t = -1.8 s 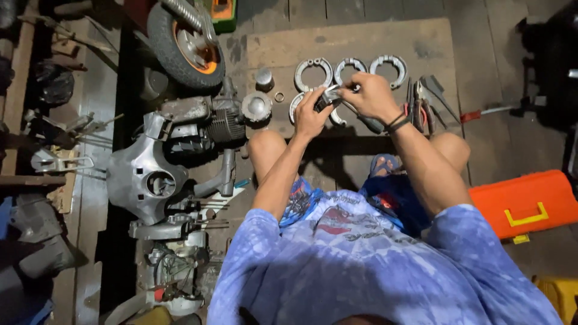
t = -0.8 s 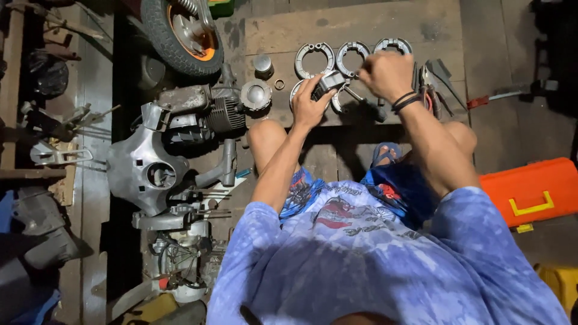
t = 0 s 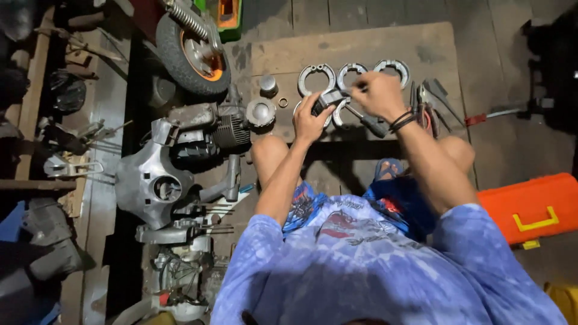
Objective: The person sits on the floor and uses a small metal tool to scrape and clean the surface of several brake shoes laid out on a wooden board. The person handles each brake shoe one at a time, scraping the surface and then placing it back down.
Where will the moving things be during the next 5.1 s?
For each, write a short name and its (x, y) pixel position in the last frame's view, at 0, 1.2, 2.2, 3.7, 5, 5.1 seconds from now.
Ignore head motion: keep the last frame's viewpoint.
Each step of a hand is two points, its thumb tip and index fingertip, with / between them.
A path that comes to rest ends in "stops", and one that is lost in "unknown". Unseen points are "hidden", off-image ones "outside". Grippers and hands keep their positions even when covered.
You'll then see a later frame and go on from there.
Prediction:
small metal scraping tool: (354, 89) (344, 91) (344, 90) (344, 99) hidden hidden
left hand: (335, 109)/(325, 93) (337, 110)/(325, 93) (331, 109)/(322, 91) (314, 92)/(323, 95) (325, 106)/(328, 92) (324, 106)/(326, 91)
right hand: (352, 91)/(357, 88) (341, 97)/(346, 94) (340, 95)/(347, 92) (343, 108)/(344, 101) (350, 98)/(348, 95) (351, 98)/(346, 95)

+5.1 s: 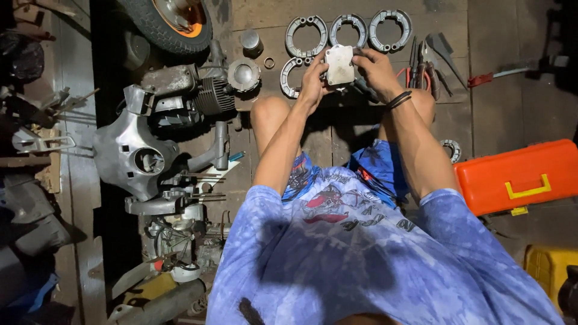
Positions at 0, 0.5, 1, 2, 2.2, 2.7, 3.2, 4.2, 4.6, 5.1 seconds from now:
grey finned metal block: (340, 65) (339, 64) (337, 65) (337, 67) (340, 68) (340, 82) (335, 72) stops
left hand: (325, 67)/(329, 48) (326, 68)/(329, 46) (327, 66)/(325, 50) (324, 59)/(319, 52) (332, 66)/(330, 53) (343, 90)/(334, 71) (338, 82)/(331, 63) (341, 82)/(335, 67) stops
right hand: (356, 59)/(352, 55) (353, 64)/(352, 53) (351, 65)/(351, 54) (351, 56)/(354, 60) (356, 53)/(355, 58) (350, 66)/(347, 52) (354, 67)/(354, 62) (352, 66)/(357, 66) (354, 67)/(360, 66) (362, 62)/(367, 65)

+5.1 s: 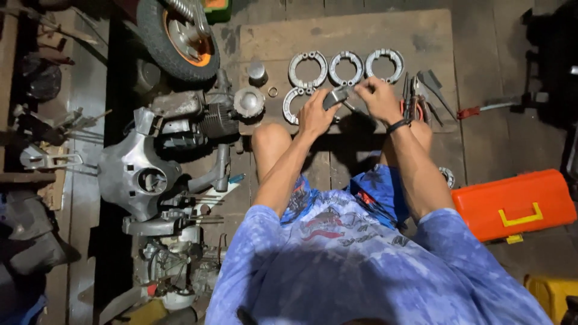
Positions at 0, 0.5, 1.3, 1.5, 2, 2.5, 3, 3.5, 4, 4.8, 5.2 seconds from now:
right hand: (356, 89)/(360, 91) (354, 93)/(362, 93) (355, 94)/(358, 95) (364, 95)/(369, 95) (353, 98)/(353, 102) (361, 93)/(367, 97) (351, 98)/(354, 102) (362, 96)/(368, 99) (356, 96)/(361, 100) (360, 94)/(364, 97) (352, 95)/(357, 98)

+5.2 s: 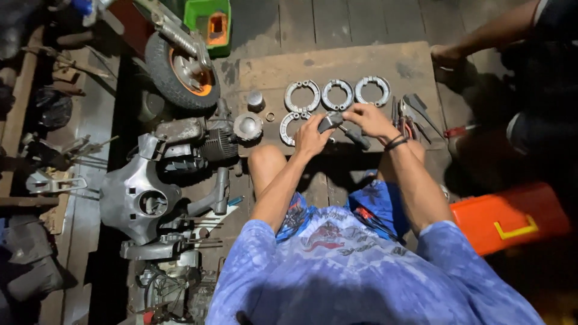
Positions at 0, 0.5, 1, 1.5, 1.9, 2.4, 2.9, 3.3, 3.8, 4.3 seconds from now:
right hand: (344, 115)/(349, 118) (357, 112)/(363, 116) (337, 120)/(341, 123) (354, 111)/(361, 115) (348, 115)/(352, 118) (343, 118)/(345, 120) (355, 116)/(363, 121) (356, 114)/(362, 120) (340, 120)/(346, 127) (356, 114)/(363, 119)

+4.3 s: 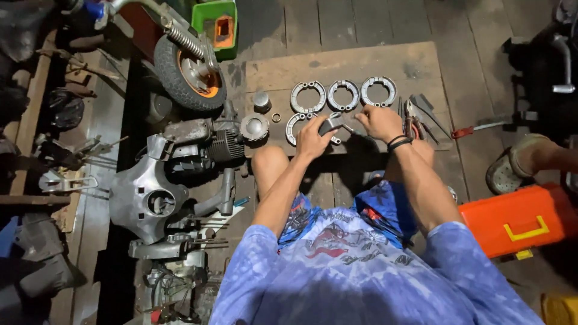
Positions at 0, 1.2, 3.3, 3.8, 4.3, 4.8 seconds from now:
grey finned metal block: (331, 124) (331, 123) (361, 111) (339, 113) (336, 117) (335, 107)
small metal scraping tool: (357, 114) (347, 116) (379, 105) (359, 111) (356, 107) (368, 96)
right hand: (359, 115)/(366, 119) (344, 119)/(353, 124) (364, 111)/(374, 105) (344, 121)/(349, 111) (352, 112)/(353, 103) (370, 101)/(371, 94)

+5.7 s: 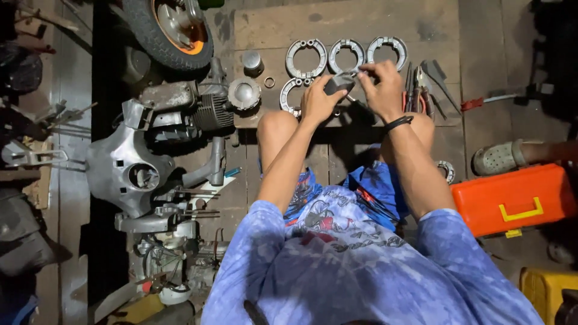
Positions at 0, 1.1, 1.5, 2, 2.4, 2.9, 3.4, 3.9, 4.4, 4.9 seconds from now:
small metal scraping tool: (360, 72) (361, 74) (357, 75) (355, 77) (355, 79) (363, 79) (357, 74) (370, 65) (345, 73) (364, 68)
right hand: (360, 73)/(361, 67) (359, 76)/(363, 73) (357, 78)/(360, 75) (351, 84)/(355, 78) (355, 86)/(359, 79) (362, 84)/(367, 79) (354, 79)/(360, 73) (369, 69)/(375, 65) (349, 80)/(354, 76) (359, 71)/(367, 71)

